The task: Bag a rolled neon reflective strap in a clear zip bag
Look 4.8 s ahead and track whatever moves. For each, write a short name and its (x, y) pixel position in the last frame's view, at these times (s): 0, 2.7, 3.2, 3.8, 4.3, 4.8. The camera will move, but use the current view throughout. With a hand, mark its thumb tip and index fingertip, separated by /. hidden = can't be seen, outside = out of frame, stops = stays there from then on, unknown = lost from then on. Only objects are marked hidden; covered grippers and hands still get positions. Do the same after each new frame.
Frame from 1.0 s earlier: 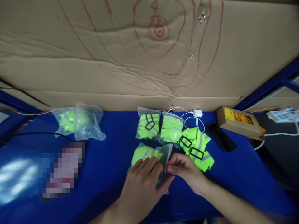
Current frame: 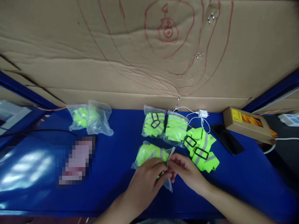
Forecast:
clear zip bag: (155, 159) hidden hidden (192, 125) (172, 122) (145, 123)
neon reflective strap: (151, 154) hidden (194, 116) stops
clear zip bag: (154, 123) (154, 123) (154, 123) (154, 123) (123, 143) (151, 168)
neon reflective strap: (154, 124) (154, 124) (154, 124) (154, 124) (123, 145) (149, 170)

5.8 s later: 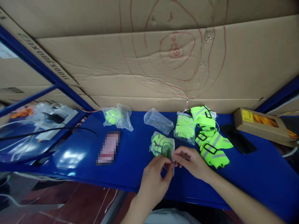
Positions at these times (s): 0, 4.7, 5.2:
clear zip bag: (163, 148) (166, 136) (153, 144)
neon reflective strap: (162, 145) (193, 123) (193, 123)
clear zip bag: (185, 128) hidden (159, 154)
neon reflective strap: (185, 128) hidden (159, 152)
right hand: (173, 158)/(174, 161) (170, 159)/(162, 165) (182, 141)/(168, 139)

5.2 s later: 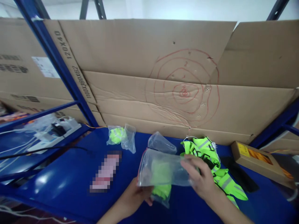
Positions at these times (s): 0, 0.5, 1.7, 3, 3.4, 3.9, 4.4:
clear zip bag: (162, 143) (162, 143) (161, 145) (142, 140) stops
clear zip bag: (164, 169) (161, 140) (158, 146) (141, 139) stops
clear zip bag: (161, 184) (157, 188) (157, 188) (158, 188) (169, 174) (163, 179) (165, 180)
neon reflective strap: (162, 181) (158, 185) (158, 185) (159, 185) (167, 176) (162, 176) (164, 179)
clear zip bag: (129, 138) (129, 138) (155, 141) (140, 138) stops
left hand: (155, 185)/(151, 186) (128, 152)/(134, 139) (160, 148)/(161, 140) (145, 178)/(144, 165) (157, 176)/(167, 171) (177, 192)/(172, 196) (175, 195)/(170, 209)
right hand: (191, 169)/(180, 165) (179, 154)/(163, 147) (158, 149)/(159, 140) (163, 169)/(159, 160) (178, 172)/(179, 175) (174, 183)/(174, 188) (175, 189)/(178, 195)

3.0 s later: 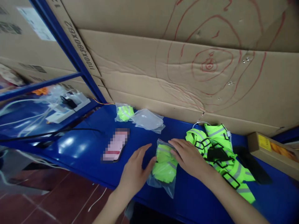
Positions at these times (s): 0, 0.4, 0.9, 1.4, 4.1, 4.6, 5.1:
clear zip bag: (164, 167) (177, 157) (170, 160) (172, 162) hidden hidden (174, 134)
neon reflective strap: (165, 164) (174, 158) (169, 157) (171, 160) hidden (229, 139) (229, 139)
left hand: (153, 157)/(151, 145) (165, 158)/(176, 154) (186, 176)/(180, 178) (183, 178)/(177, 189) (178, 180)/(182, 185) (177, 180)/(180, 185) (136, 112)/(133, 107)
right hand: (171, 151)/(166, 142) (187, 157)/(188, 159) (183, 168)/(182, 171) (183, 172)/(185, 177) unknown

